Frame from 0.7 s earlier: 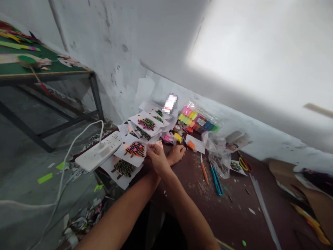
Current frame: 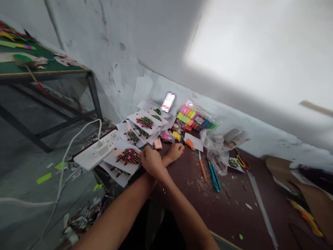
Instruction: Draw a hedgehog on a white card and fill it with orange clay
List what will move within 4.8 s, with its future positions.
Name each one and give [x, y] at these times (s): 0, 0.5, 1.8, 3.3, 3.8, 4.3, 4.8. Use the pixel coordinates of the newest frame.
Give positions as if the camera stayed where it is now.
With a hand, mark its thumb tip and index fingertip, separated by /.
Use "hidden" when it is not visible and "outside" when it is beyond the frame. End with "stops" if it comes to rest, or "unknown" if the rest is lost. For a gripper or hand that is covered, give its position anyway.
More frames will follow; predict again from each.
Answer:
blank white card: [194, 142] [194, 142] [194, 142] [190, 140] [196, 132] [185, 156] [183, 161]
right hand: [142, 152]/[142, 153] [140, 154]/[140, 157] [174, 152]/[171, 152] [193, 140]/[195, 138] [200, 138]/[199, 137] [188, 156]/[189, 157] [188, 162]/[187, 157]

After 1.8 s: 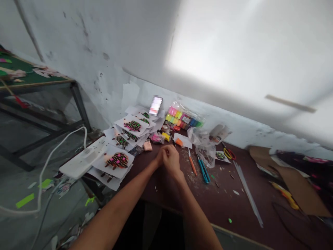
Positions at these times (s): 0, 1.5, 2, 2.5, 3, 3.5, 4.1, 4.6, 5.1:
blank white card: [183, 140] [180, 138] [183, 130] [174, 153] [173, 159] [172, 157] [175, 163] stops
right hand: [163, 150]/[160, 151] [181, 138]/[184, 136] [187, 135]/[187, 134] [177, 153]/[178, 154] [178, 159]/[177, 155] [180, 158]/[180, 157] [186, 162]/[185, 164] [179, 162]/[183, 160] [189, 161]/[186, 164]

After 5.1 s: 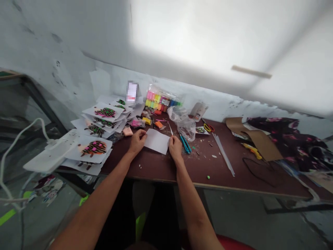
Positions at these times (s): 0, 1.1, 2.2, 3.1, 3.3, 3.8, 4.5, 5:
left hand: [146, 134]/[145, 134] [147, 135]/[148, 135] [153, 143]/[156, 139] [154, 144]/[155, 139] [154, 144]/[156, 139] [154, 145]/[155, 139] [158, 143]/[158, 137] [157, 143]/[158, 137]
right hand: [171, 137]/[169, 140] [171, 139]/[171, 139] [168, 139]/[169, 136] [162, 140]/[160, 139] [159, 142]/[157, 140] stops

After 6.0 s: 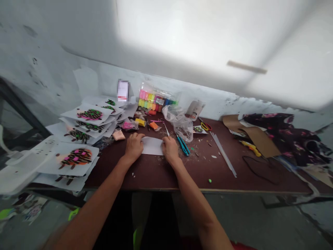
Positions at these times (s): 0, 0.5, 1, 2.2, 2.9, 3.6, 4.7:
orange pen: [171, 142] [171, 142] [171, 142] [171, 142] [171, 137] [155, 136] [152, 136]
left hand: [140, 141]/[144, 137] [139, 138]/[143, 135] [148, 146]/[152, 144] [142, 144]/[147, 143] [146, 144]/[149, 141] [143, 150]/[146, 138] [143, 151]/[146, 136]
right hand: [164, 143]/[161, 141] [164, 142]/[163, 139] [164, 143]/[162, 143] [164, 148]/[160, 148] [170, 139]/[170, 141] [150, 132]/[153, 139] [145, 135]/[147, 141]

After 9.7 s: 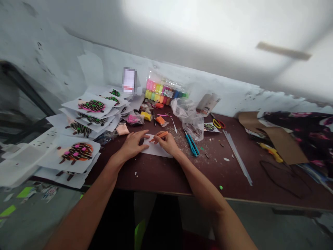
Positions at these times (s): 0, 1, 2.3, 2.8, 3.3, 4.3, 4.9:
orange pen: [159, 137] [159, 138] [161, 137] [162, 138] [162, 138] [166, 137] [166, 136]
right hand: [151, 135]/[152, 141] [151, 136]/[152, 141] [154, 136]/[156, 142] [155, 136]/[158, 142] [156, 136]/[158, 141] [159, 134]/[161, 139] [160, 135]/[162, 139]

